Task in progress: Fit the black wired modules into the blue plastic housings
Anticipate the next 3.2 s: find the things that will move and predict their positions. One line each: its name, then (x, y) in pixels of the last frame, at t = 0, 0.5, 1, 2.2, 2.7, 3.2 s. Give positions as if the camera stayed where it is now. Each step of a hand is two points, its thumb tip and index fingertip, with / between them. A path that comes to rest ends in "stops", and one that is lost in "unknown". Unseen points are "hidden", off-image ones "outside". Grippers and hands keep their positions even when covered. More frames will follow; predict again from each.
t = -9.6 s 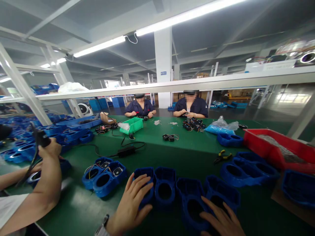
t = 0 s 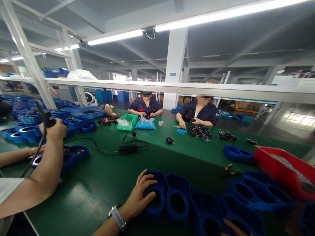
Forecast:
left hand: (155, 192)/(158, 183) (152, 185)/(154, 174) (162, 155)/(161, 147) (158, 153)/(161, 154) unknown

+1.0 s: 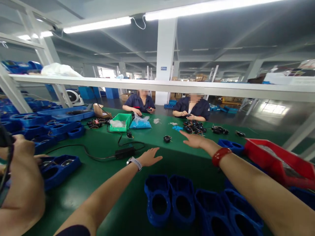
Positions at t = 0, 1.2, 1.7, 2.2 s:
left hand: (163, 157)/(160, 149) (158, 155)/(161, 156) unknown
right hand: (183, 141)/(180, 131) (172, 134)/(173, 131) (168, 129)/(170, 127) (169, 132)/(170, 129)

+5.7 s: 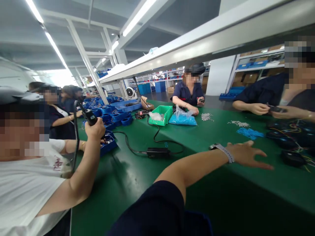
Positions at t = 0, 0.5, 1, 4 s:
left hand: (275, 168)/(266, 155) outside outside outside

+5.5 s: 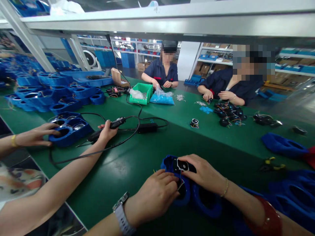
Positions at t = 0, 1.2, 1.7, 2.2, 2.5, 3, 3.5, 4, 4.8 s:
blue plastic housing: (176, 180) (177, 176) (131, 167) (118, 165) stops
blue plastic housing: (207, 197) (207, 197) (207, 197) (207, 197) (207, 197) (207, 196) (206, 195) (211, 202) (148, 178)
blue plastic housing: outside outside outside outside outside outside outside outside (242, 233)
black wired module: (183, 166) (180, 165) (136, 159) (127, 155) (127, 155) (127, 155) (127, 155) hidden hidden
black wired module: (195, 123) (195, 123) (195, 123) (197, 136) (220, 162) (222, 190) (218, 189) (224, 198) (155, 175)
left hand: (178, 192)/(178, 192) (196, 206)/(190, 169) (128, 184)/(140, 163) (188, 158)/(184, 135) (216, 169)/(211, 171) (218, 215)/(214, 212) (218, 216)/(216, 215) (218, 218)/(216, 220) (147, 202)/(158, 179)
right hand: (183, 170)/(178, 161) (185, 174)/(181, 171) (199, 124)/(193, 118) (198, 140)/(196, 135) (218, 168)/(213, 155) (224, 192)/(216, 178) (224, 195)/(216, 180) (227, 202)/(217, 190) (214, 224)/(211, 188)

